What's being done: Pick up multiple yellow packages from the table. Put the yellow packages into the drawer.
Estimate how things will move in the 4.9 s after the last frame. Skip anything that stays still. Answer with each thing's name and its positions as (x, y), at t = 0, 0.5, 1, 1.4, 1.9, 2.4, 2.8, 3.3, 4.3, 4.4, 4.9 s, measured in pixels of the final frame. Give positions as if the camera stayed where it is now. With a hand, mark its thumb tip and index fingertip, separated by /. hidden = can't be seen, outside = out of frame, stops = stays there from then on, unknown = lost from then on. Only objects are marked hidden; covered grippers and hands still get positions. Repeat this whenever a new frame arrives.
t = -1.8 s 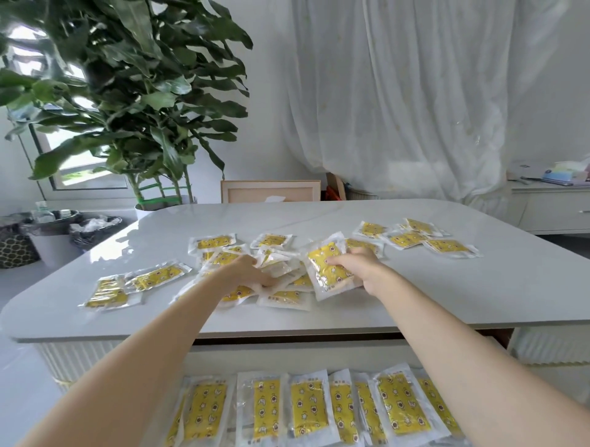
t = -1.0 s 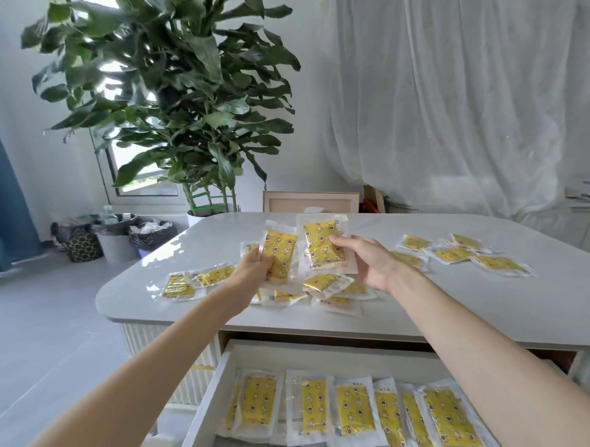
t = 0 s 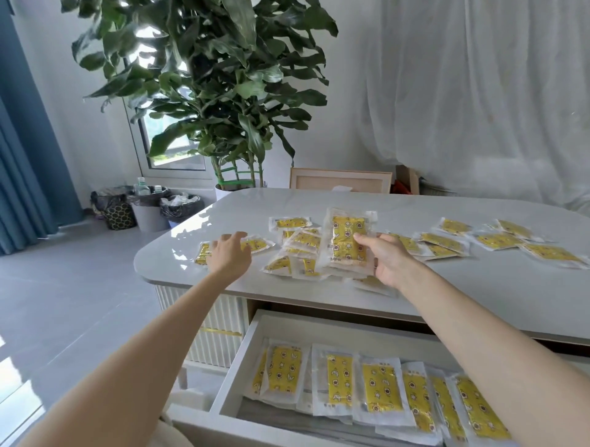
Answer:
stack of yellow packets: (348, 241) (323, 242) (328, 238) (376, 294) (496, 396) (548, 400) (548, 401) (532, 399) (398, 373) (371, 372) (298, 364)
yellow packet: (204, 253) (211, 252) (207, 216) (326, 307) (412, 379) (468, 399) (433, 389) (438, 409) (427, 397) stops
left hand: (246, 245)/(244, 232) (225, 250)/(209, 243) (203, 235)/(205, 211) (331, 293)/(335, 285) (405, 389)/(419, 373) (462, 410)/(472, 391) (428, 409)/(430, 386) outside/(454, 388) (319, 379)/(323, 350) (296, 368)/(301, 343) (256, 363)/(272, 351)
right hand: (349, 238)/(354, 237) (325, 241)/(328, 238) (332, 237)/(329, 233) (382, 286)/(370, 282) (506, 394)/(492, 390) (569, 402)/(572, 392) (569, 393)/(573, 393) (543, 393)/(542, 391) (411, 375)/(408, 375) (383, 371)/(380, 372) (315, 368)/(312, 359)

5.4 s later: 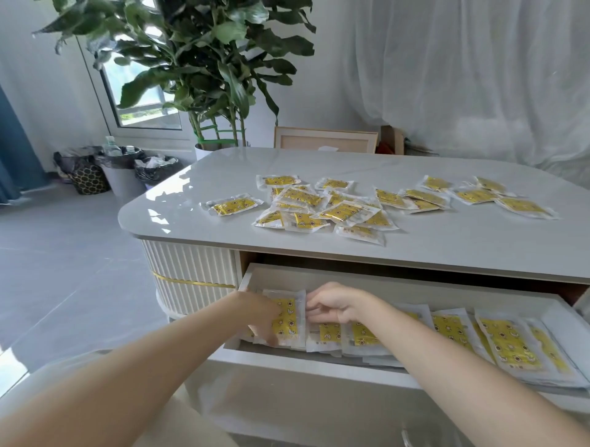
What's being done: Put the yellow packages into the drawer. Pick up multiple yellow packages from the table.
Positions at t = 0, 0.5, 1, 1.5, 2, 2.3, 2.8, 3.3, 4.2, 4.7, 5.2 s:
bunch of yellow packets: (345, 212) (345, 212) (345, 212) (345, 212) (345, 212) (361, 218) (360, 216) (334, 220) (323, 201) (312, 203) (308, 203)
yellow packet: hidden hidden hidden (308, 222) (308, 222) (308, 222) (310, 221) (324, 242) (275, 224) stops
left hand: (280, 341)/(274, 316) (263, 343)/(261, 299) (271, 345)/(267, 296) (308, 247)/(305, 238) (296, 223)/(299, 207) (300, 215)/(294, 221) (316, 228)/(295, 226) (330, 242)/(304, 223) (236, 195)/(225, 186) (243, 207)/(227, 206) (251, 217)/(216, 206)
right hand: (308, 310)/(303, 306) (307, 318)/(294, 305) (323, 302)/(309, 294) (357, 219)/(348, 220) (327, 221)/(330, 216) (357, 215)/(366, 217) (350, 219)/(372, 189) (336, 217)/(343, 215) (324, 206)/(342, 198) (311, 207)/(332, 195) (308, 206)/(326, 197)

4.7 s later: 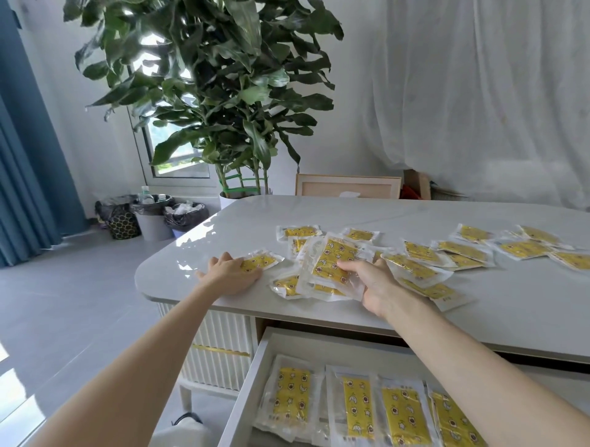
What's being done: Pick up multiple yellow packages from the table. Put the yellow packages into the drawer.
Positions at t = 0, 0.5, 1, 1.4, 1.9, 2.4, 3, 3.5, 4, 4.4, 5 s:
bunch of yellow packets: (334, 263) (330, 264) (334, 287) (400, 384) (497, 413) (520, 421) (584, 433) (579, 445) (548, 437) stops
yellow packet: (257, 263) (258, 269) (266, 259) (328, 371) (379, 403) (401, 422) (392, 408) stops
left hand: (260, 265)/(245, 262) (268, 276)/(232, 263) (261, 264)/(248, 258) (326, 372)/(328, 358) (364, 410)/(368, 410) outside/(414, 410) outside/(542, 421) outside/(526, 413) outside/(517, 396) (502, 345)/(494, 336) (495, 251)/(493, 234)
right hand: (333, 267)/(355, 252) (330, 267)/(349, 256) (334, 292)/(340, 277) (408, 387)/(398, 372) (510, 427)/(508, 416) (542, 419)/(554, 414) outside outside/(580, 418) (577, 437)/(543, 407) (557, 336)/(536, 323) (539, 258)/(543, 242)

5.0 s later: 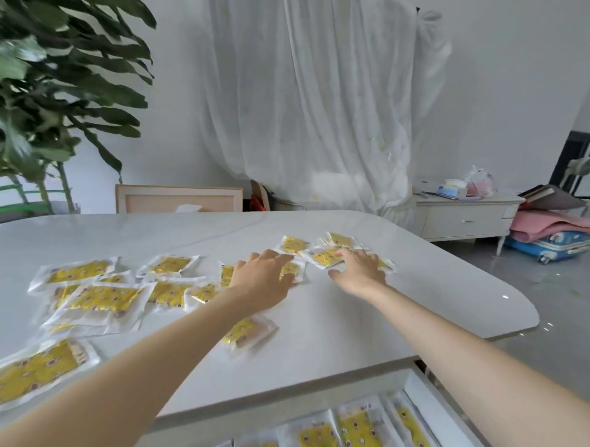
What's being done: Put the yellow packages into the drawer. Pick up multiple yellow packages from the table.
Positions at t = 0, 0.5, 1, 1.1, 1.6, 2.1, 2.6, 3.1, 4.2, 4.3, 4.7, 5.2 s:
loose group of yellow packets: (330, 253) (332, 251) (321, 254) (310, 255) (253, 271) (220, 272) stops
few overlapping yellow packets: (263, 273) (266, 272) (252, 278) (244, 280) (180, 296) (169, 301) stops
yellow packet: (243, 332) (243, 332) (243, 332) (243, 332) (243, 332) (243, 332) (216, 353) (228, 352) (269, 297) (269, 297) (233, 287) (35, 339)
yellow packet: (203, 295) (203, 295) (203, 295) (203, 295) (203, 295) (203, 295) (125, 352) (132, 368) (158, 379) (152, 384) (95, 344) outside
left hand: (292, 270)/(294, 250) (303, 263)/(298, 246) (285, 268)/(280, 257) (276, 268)/(270, 258) (204, 286)/(202, 269) (131, 317)/(147, 290) (120, 399)/(135, 356) (127, 390)/(146, 361) (152, 435)/(154, 350) (156, 424)/(144, 357) (109, 373)/(88, 321) outside
right hand: (332, 267)/(336, 251) (319, 244)/(332, 235) (302, 249)/(313, 238) (289, 252)/(300, 239) (219, 273)/(228, 255) (191, 296)/(189, 288) (191, 370)/(211, 328) (200, 386)/(242, 338) (247, 300)/(271, 296) (245, 298)/(267, 295) (208, 289)/(233, 285) (16, 346)/(58, 328)

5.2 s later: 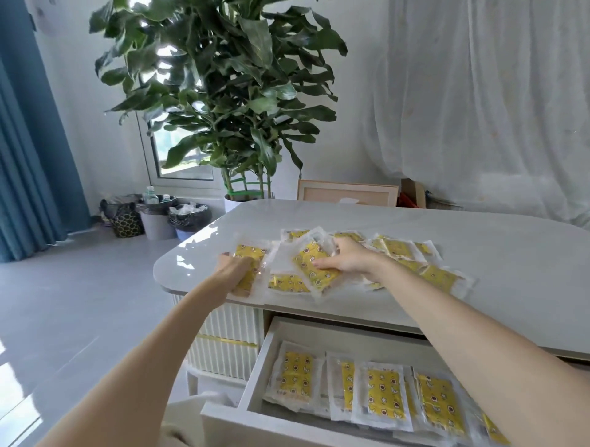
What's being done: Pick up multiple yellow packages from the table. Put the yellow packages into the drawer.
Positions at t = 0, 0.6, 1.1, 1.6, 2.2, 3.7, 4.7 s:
yellow packet: (313, 263) (287, 287) (321, 293) (407, 376) (433, 389) (492, 414) (491, 413)
yellow packet: (247, 267) (227, 271) (261, 275) (308, 375) (330, 379) stops
yellow packet: (289, 283) (283, 294) (302, 305) (388, 398) hidden hidden hidden
left hand: (249, 260)/(248, 266) (221, 269)/(221, 270) (259, 272)/(257, 271) (307, 372)/(310, 366) (316, 357)/(317, 330) (444, 437)/(441, 367) (385, 274)/(385, 256)
right hand: (310, 263)/(325, 259) (277, 285)/(298, 270) (311, 292)/(316, 279) (406, 378)/(403, 365) (431, 393)/(429, 390) (512, 444)/(485, 391) (429, 285)/(428, 272)

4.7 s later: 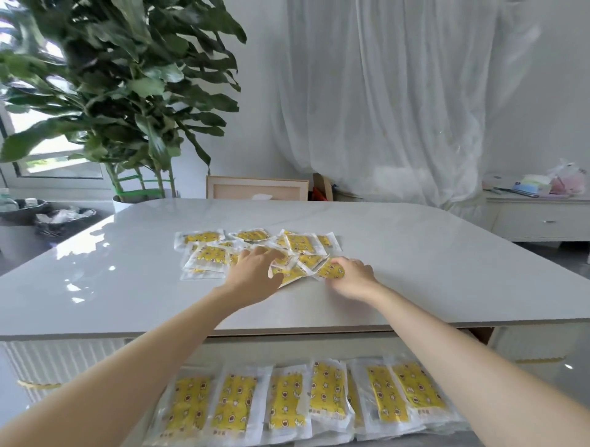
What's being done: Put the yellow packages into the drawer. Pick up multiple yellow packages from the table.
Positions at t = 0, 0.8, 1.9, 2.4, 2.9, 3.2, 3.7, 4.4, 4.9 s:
small bunch of yellow packets: (332, 270) (341, 275) (284, 273) (272, 285) (269, 268) (258, 271) (308, 379) (302, 379) (295, 382)
yellow packet: (237, 263) (237, 263) (232, 284) (224, 289) (216, 282) (197, 270) (188, 411) (185, 405) (193, 407)
left hand: (282, 271)/(283, 252) (292, 270)/(272, 246) (239, 283)/(236, 255) (236, 297)/(231, 263) (221, 288)/(217, 258) (208, 277)/(206, 262) (189, 390)/(192, 390) (165, 382)/(172, 340) (181, 446)/(227, 374)
right hand: (326, 276)/(327, 263) (321, 273)/(348, 248) (277, 267)/(297, 257) (255, 281)/(279, 266) (250, 272)/(275, 239) (250, 273)/(256, 265) (298, 377)/(297, 375) (294, 377)/(316, 353) (292, 364)/(316, 353)

